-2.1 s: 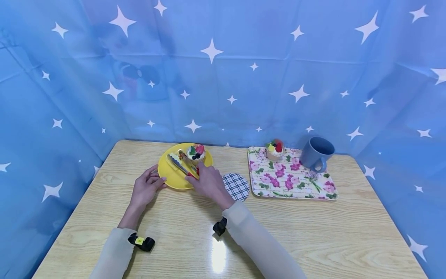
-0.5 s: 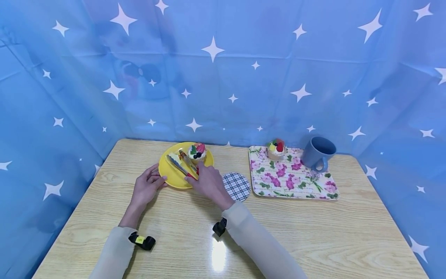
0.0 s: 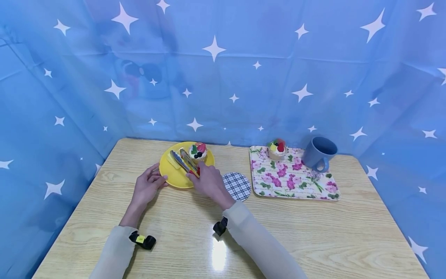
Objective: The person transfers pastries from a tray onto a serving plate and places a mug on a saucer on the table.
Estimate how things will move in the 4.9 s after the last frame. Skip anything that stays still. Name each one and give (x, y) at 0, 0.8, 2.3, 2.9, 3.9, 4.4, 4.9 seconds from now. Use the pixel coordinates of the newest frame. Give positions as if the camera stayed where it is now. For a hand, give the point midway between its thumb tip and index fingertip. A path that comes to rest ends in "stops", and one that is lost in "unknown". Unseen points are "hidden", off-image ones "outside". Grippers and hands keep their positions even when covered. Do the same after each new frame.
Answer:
metal tongs with red handles: (191, 169) (187, 174) (195, 172) (211, 170) (247, 162) (265, 162) (282, 161)
right hand: (197, 170) (192, 179) (201, 176) (217, 174) (251, 166) (270, 164) (287, 165)

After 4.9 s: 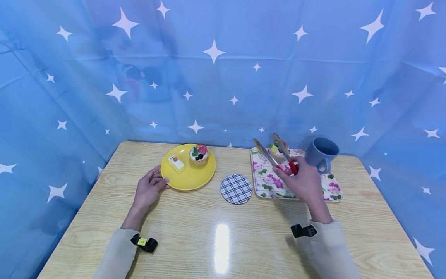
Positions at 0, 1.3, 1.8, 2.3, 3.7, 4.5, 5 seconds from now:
metal tongs with red handles: (283, 162) (297, 166) (294, 167) (294, 166) (282, 167) (266, 168) (254, 169)
cupcake with red and yellow fruit: (279, 150) (279, 150) (279, 150) (280, 149) (265, 148) (247, 149) (234, 150)
right hand: (288, 166) (302, 171) (298, 173) (299, 172) (287, 173) (272, 175) (260, 175)

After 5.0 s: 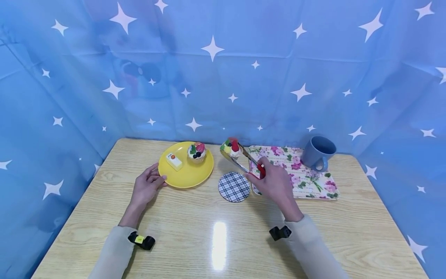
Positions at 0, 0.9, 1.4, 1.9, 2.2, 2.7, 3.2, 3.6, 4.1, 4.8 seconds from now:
metal tongs with red handles: (252, 167) (230, 169) (219, 172) (212, 176) (210, 179) (207, 180) (210, 181) (212, 181) (214, 181) (228, 177)
cupcake with red and yellow fruit: (232, 148) (208, 152) (196, 156) (189, 161) (188, 165) (187, 167) stops
right hand: (257, 173) (234, 174) (224, 177) (217, 182) (216, 184) (214, 187) (216, 188) (217, 187) (220, 186) (235, 184)

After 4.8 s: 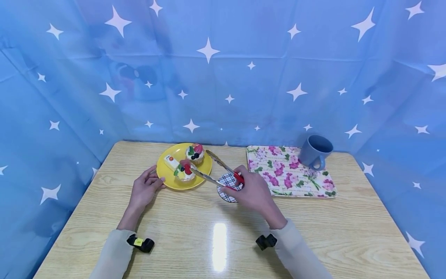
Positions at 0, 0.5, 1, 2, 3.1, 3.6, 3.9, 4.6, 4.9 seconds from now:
metal tongs with red handles: (226, 177) (243, 176) (260, 174) (293, 182) (320, 202) (326, 205) (328, 207) (329, 210) (330, 212)
right hand: (233, 184) (247, 179) (262, 175) (297, 185) (326, 203) (335, 207) (336, 209) (335, 213) (337, 209)

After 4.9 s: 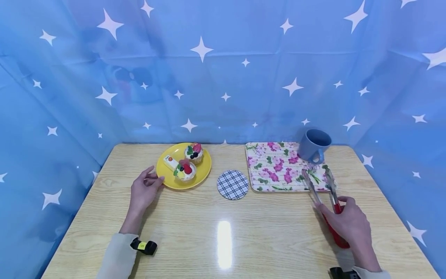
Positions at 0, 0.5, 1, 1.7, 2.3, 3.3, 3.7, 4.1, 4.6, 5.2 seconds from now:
metal tongs with red handles: (329, 205) (319, 204) stops
left hand: (163, 172) (166, 165) (186, 169) (219, 182) (232, 183) stops
right hand: (337, 201) (340, 190) (339, 174) (333, 156) (327, 153) (319, 153) stops

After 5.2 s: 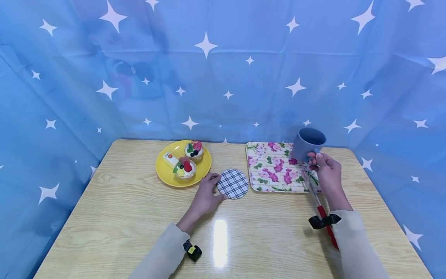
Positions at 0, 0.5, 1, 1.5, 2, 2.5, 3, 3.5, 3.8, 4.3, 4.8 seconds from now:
blue mug: (308, 144) (300, 143) (291, 145) (281, 148) (269, 153) (258, 159) (243, 165) (236, 170) stops
left hand: (229, 185) (229, 185) (230, 185) (229, 185) (229, 185) (230, 185) (229, 185) (230, 185) (230, 185) (229, 186) (221, 178)
right hand: (320, 155) (312, 154) (303, 157) (294, 162) (285, 168) (273, 174) (258, 181) (251, 187) (250, 189) (251, 188) (266, 182)

